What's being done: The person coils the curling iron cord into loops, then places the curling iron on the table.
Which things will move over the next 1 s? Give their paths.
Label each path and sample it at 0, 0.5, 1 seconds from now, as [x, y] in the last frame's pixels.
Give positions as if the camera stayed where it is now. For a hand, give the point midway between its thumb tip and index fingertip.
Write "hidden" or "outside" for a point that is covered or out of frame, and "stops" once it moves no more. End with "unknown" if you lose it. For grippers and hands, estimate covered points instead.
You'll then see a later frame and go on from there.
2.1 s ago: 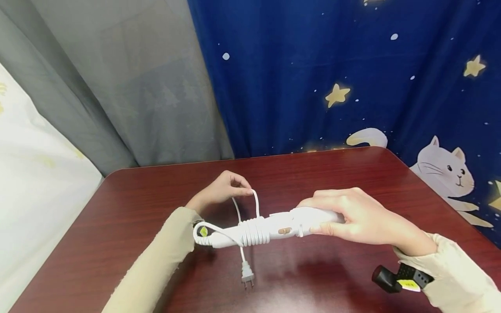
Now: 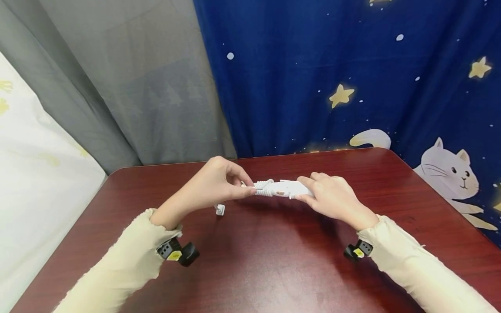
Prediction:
white curling iron with cord: [278, 189] [284, 170] [293, 161]
left hand: [249, 192] [257, 211] [259, 220]
right hand: [293, 190] [299, 175] [310, 166]

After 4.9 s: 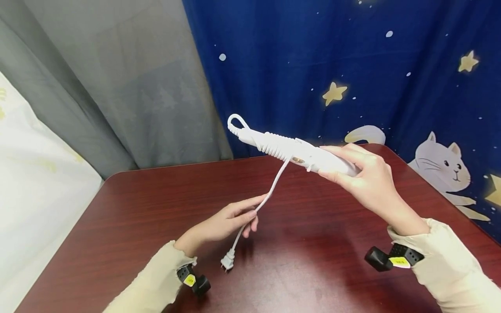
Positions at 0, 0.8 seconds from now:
left hand: [259, 207] [233, 206]

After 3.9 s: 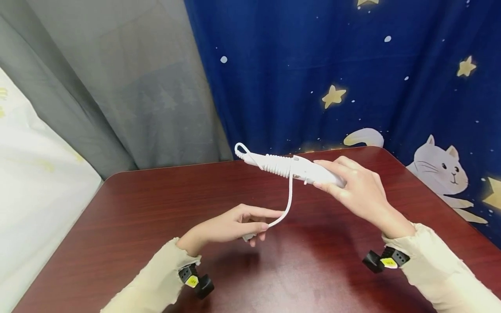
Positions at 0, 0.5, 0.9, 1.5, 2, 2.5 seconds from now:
white curling iron with cord: [291, 168] [283, 190] [276, 232] [276, 229] [274, 199] [267, 203]
left hand: [272, 223] [264, 224] [255, 220] [250, 210] [256, 199] [255, 206]
right hand: [312, 174] [304, 192] [293, 225] [288, 223] [285, 201] [277, 202]

